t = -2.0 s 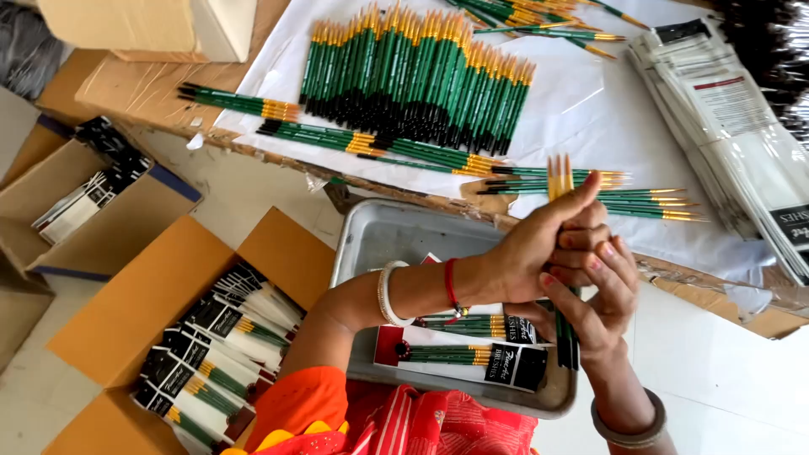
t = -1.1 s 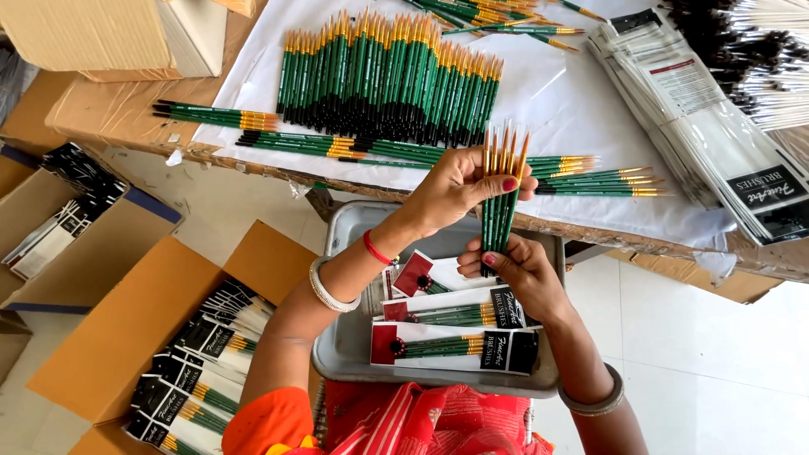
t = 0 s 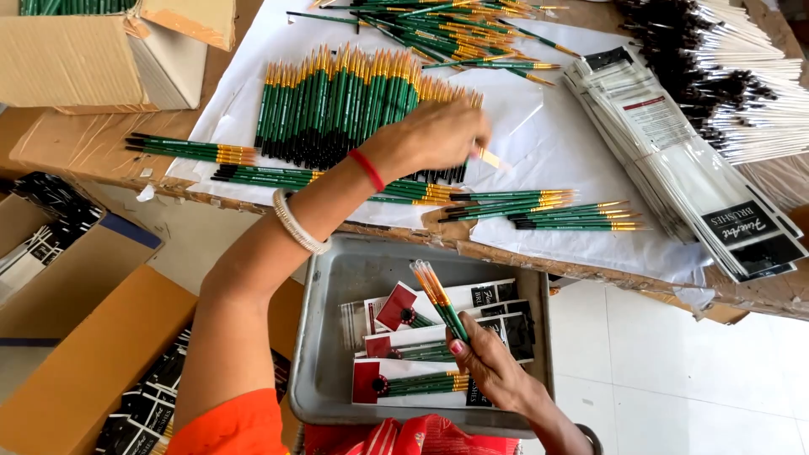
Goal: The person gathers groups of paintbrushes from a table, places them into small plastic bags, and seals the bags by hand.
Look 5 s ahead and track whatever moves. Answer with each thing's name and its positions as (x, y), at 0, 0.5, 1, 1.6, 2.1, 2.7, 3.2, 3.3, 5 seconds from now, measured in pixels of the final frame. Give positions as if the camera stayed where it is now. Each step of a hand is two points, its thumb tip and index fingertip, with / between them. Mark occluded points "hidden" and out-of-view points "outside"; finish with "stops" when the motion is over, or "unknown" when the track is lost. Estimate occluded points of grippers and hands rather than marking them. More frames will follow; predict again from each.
bunch of green paintbrushes: (447, 312) (610, 228) (528, 182) (520, 177) (517, 179) (514, 185) (581, 339) (609, 329) hidden
single green paintbrush: hidden hidden (516, 106) (542, 167) (541, 171) hidden hidden hidden hidden
left hand: (465, 138)/(477, 142) (478, 123)/(478, 123) (517, 120)/(511, 120) (530, 157)/(538, 143) (532, 159)/(546, 153) (550, 185)/(545, 187) (540, 271)/(555, 316) (532, 279)/(554, 324) (499, 352)/(507, 346)
right hand: (454, 339)/(451, 343) (543, 228)/(540, 223) (487, 223)/(478, 208) (483, 225)/(477, 211) (481, 229)/(472, 214) (480, 234)/(476, 227) (567, 335)/(562, 343) (598, 310)/(585, 327) outside

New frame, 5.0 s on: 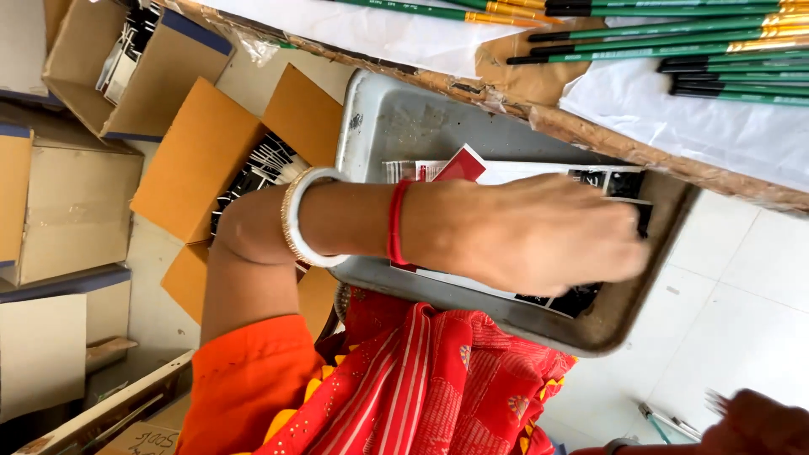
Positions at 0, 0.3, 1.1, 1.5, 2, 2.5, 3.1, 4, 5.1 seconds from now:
bunch of green paintbrushes: hidden (556, 331) (715, 314) (728, 318) (796, 294) outside (653, 315) hidden hidden
printed plastic brush bag: hidden (528, 172) (589, 301) (642, 250) (634, 225) (579, 230) (676, 225) (569, 228) (533, 260)
printed plastic brush bag: hidden hidden hidden hidden hidden hidden hidden (510, 185) (421, 213)
left hand: (570, 249)/(583, 246) (413, 170)/(417, 138) (491, 365)/(480, 350) (547, 373)/(533, 398) (562, 336)/(582, 320) (534, 304)/(565, 277) (613, 339)/(595, 306) (572, 289)/(526, 275) (456, 304)/(461, 245)
right hand: (730, 413)/(718, 424) (534, 298)/(530, 300) (568, 289)/(578, 280) (612, 298)/(631, 270) (683, 247)/(704, 237) (764, 326)/(728, 317) outside (544, 292)/(551, 267) (545, 288)/(549, 265)

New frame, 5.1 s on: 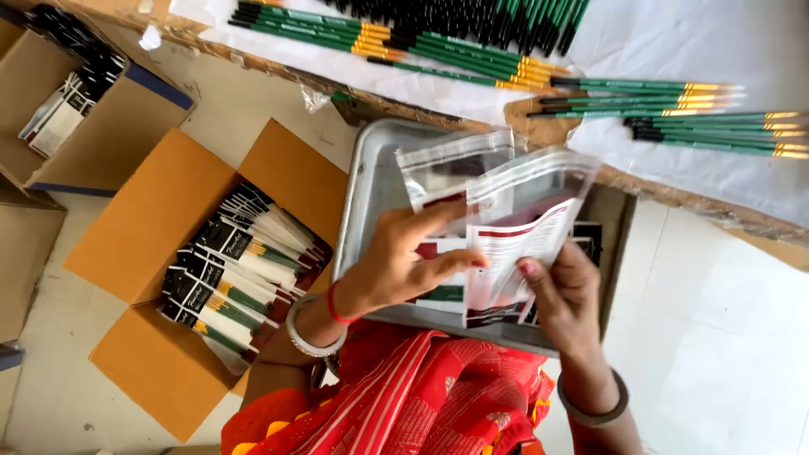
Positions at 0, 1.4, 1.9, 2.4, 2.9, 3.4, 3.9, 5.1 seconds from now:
bunch of green paintbrushes: (720, 133) (720, 133) (720, 133) (720, 133) (720, 133) (720, 133) (720, 133) outside
printed plastic brush bag: (518, 240) (538, 230) (497, 271) (492, 246) (515, 219) (515, 219) (515, 219) hidden
printed plastic brush bag: (449, 177) (480, 183) (487, 215) (461, 186) (422, 235) (512, 255) (488, 240) (575, 203)
printed plastic brush bag: hidden hidden hidden hidden hidden hidden (436, 187) (548, 185)
left hand: (479, 255)/(483, 203) (489, 231)/(514, 201) (466, 252)/(490, 247) (471, 236)/(472, 225) (447, 271)/(451, 250) (493, 313)/(492, 298) (462, 246)/(454, 236) (543, 212)/(574, 183)
right hand: (530, 265)/(531, 245) (576, 234)/(583, 212) (569, 250)/(562, 251) (513, 253)/(521, 235) (512, 304)/(524, 226) (556, 287)/(530, 258) (721, 144)/(774, 75) outside/(763, 243)

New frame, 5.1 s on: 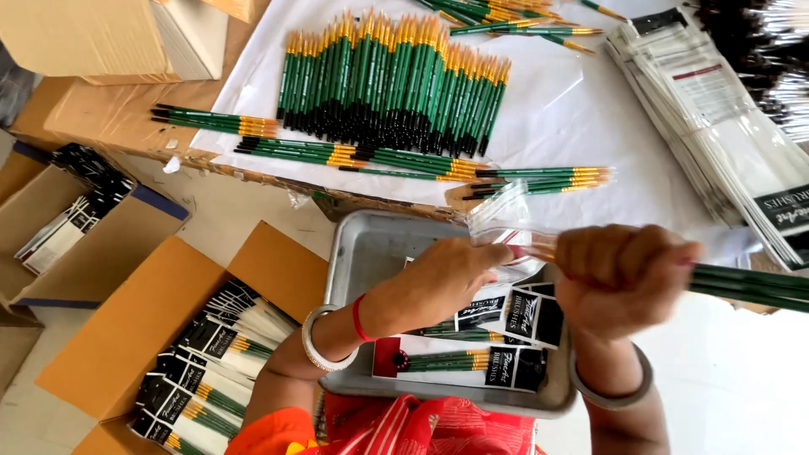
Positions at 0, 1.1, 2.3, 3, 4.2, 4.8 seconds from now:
bunch of green paintbrushes: (676, 276) hidden hidden hidden (501, 318) (481, 315)
printed plastic brush bag: (512, 265) (487, 312) (471, 300) (457, 320) (508, 315) (497, 315)
printed plastic brush bag: (490, 253) (431, 275) (463, 259) (430, 270) (413, 252) (435, 304)
left hand: (491, 274)/(508, 250) (441, 283)/(418, 227) (467, 317)/(478, 298) (440, 299)/(453, 281) (422, 258)/(420, 223) (434, 358)/(433, 349)
right hand: (673, 244)/(630, 279) (472, 347)/(469, 340) (481, 296)/(480, 277) (501, 304)/(502, 296) (468, 350)/(470, 298) (515, 224)/(517, 187)

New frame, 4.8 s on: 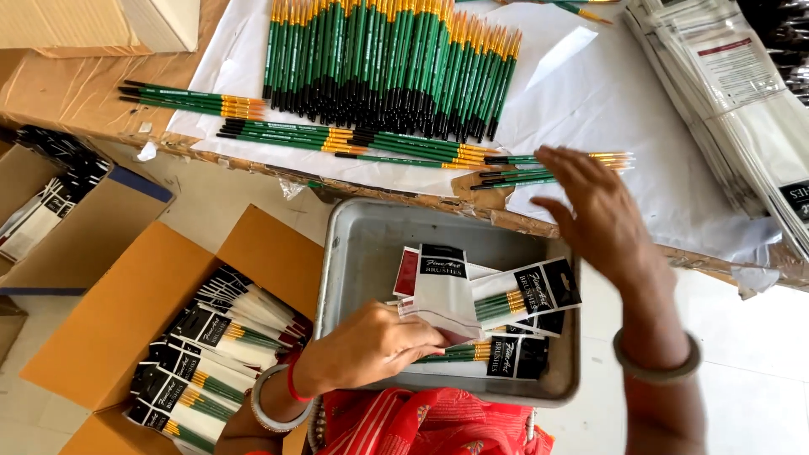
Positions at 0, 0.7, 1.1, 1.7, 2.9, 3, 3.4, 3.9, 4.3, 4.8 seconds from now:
bunch of green paintbrushes: (551, 168) (708, 191) (620, 304) hidden hidden hidden hidden hidden hidden (457, 289)
printed plastic brush bag: (440, 297) (453, 297) (474, 279) (514, 269) (465, 322) (458, 323) (462, 311) (454, 313) (471, 311) (492, 282)
left hand: (440, 356)/(438, 346) (442, 341)/(443, 329) (460, 289)/(475, 269) (486, 298)/(464, 289) (453, 299)/(471, 279) (446, 296)/(464, 278) (441, 295)/(444, 283) (429, 305)/(436, 297) (391, 297)/(393, 306) (373, 295)/(379, 304)
right hand: (530, 208)/(532, 167) (726, 146)/(692, 193) (563, 252)/(543, 279) (498, 293)/(503, 246) (654, 295)/(649, 283) (634, 304)/(623, 285) (505, 292)/(509, 290) (504, 302)/(494, 296) (497, 318)/(495, 303) outside

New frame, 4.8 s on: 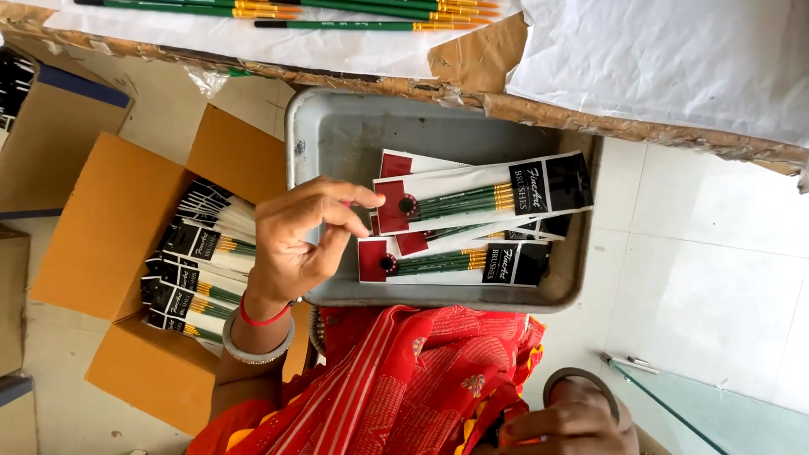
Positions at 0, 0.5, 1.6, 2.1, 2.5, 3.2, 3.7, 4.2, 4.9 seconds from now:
bunch of green paintbrushes: (386, 10) (386, 10) (386, 10) (386, 10) (386, 10) (386, 10) (386, 10) outside outside
small stack of printed plastic bags: hidden hidden outside outside outside (421, 252) (404, 244) (403, 220) (396, 217)
left hand: (347, 216)/(354, 229) (571, 189)/(601, 192) outside outside (715, 304)/(768, 309) (414, 216)/(393, 163) (403, 231)/(400, 217) (390, 212)/(389, 198) (391, 215)/(394, 198)
right hand: (528, 442)/(523, 443) (565, 365)/(546, 351) outside outside (703, 117)/(716, 71) (437, 199)/(439, 187) (395, 132)/(400, 129) (402, 12)/outside outside

